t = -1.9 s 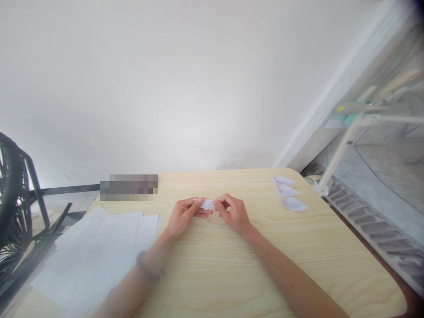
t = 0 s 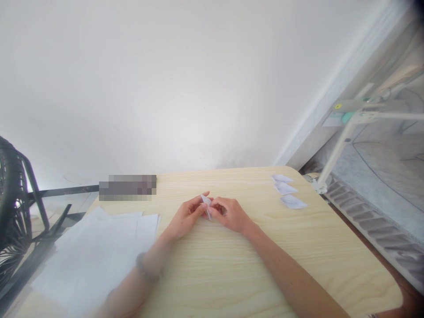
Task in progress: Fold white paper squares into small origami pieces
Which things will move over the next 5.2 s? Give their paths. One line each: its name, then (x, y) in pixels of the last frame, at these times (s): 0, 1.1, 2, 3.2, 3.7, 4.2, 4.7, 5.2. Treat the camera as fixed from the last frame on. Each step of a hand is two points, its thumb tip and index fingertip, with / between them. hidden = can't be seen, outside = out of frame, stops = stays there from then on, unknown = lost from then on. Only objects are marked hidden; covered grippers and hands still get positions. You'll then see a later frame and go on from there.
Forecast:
left hand: (207, 205)/(213, 194) (210, 209)/(213, 194) (205, 206)/(206, 206) (207, 206)/(210, 198) (205, 204)/(210, 200) (205, 201)/(209, 199) (211, 209)/(210, 205) (210, 207)/(211, 204)
right hand: (212, 211)/(211, 212) (214, 208)/(216, 212) (214, 204)/(215, 210) (215, 205)/(211, 200) (215, 202)/(212, 204) (215, 199)/(212, 202) stops

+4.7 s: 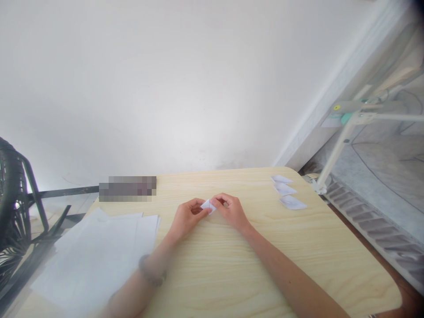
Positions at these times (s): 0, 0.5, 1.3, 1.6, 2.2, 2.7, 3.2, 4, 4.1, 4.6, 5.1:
left hand: (211, 210)/(210, 206) (210, 208)/(211, 205) (209, 209)/(210, 205) (210, 210)/(210, 206) (206, 206)/(207, 208) (208, 208)/(210, 205) (210, 208)/(214, 210) (205, 203)/(206, 204) stops
right hand: (214, 201)/(211, 204) (215, 202)/(212, 202) (213, 204)/(213, 213) (213, 206)/(212, 214) (210, 210)/(209, 217) (215, 203)/(215, 211) (215, 202)/(214, 205) (215, 202)/(212, 206) (214, 203)/(213, 208) (213, 204)/(212, 207) (212, 208)/(212, 215)

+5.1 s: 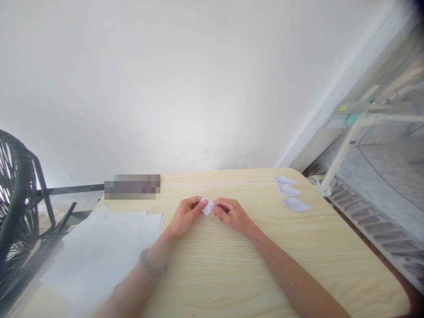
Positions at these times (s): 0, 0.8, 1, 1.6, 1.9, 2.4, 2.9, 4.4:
left hand: (207, 202)/(211, 208) (213, 213)/(215, 211) (212, 210)/(212, 202) (210, 209)/(211, 202) (210, 208)/(208, 202) (210, 208)/(208, 208) (210, 209)/(210, 198) (210, 204)/(211, 202)
right hand: (216, 208)/(216, 215) (219, 202)/(220, 212) (219, 200)/(219, 208) (217, 202)/(213, 202) (215, 206)/(213, 201) (216, 206)/(213, 201) (215, 206)/(214, 198) (217, 204)/(214, 204)

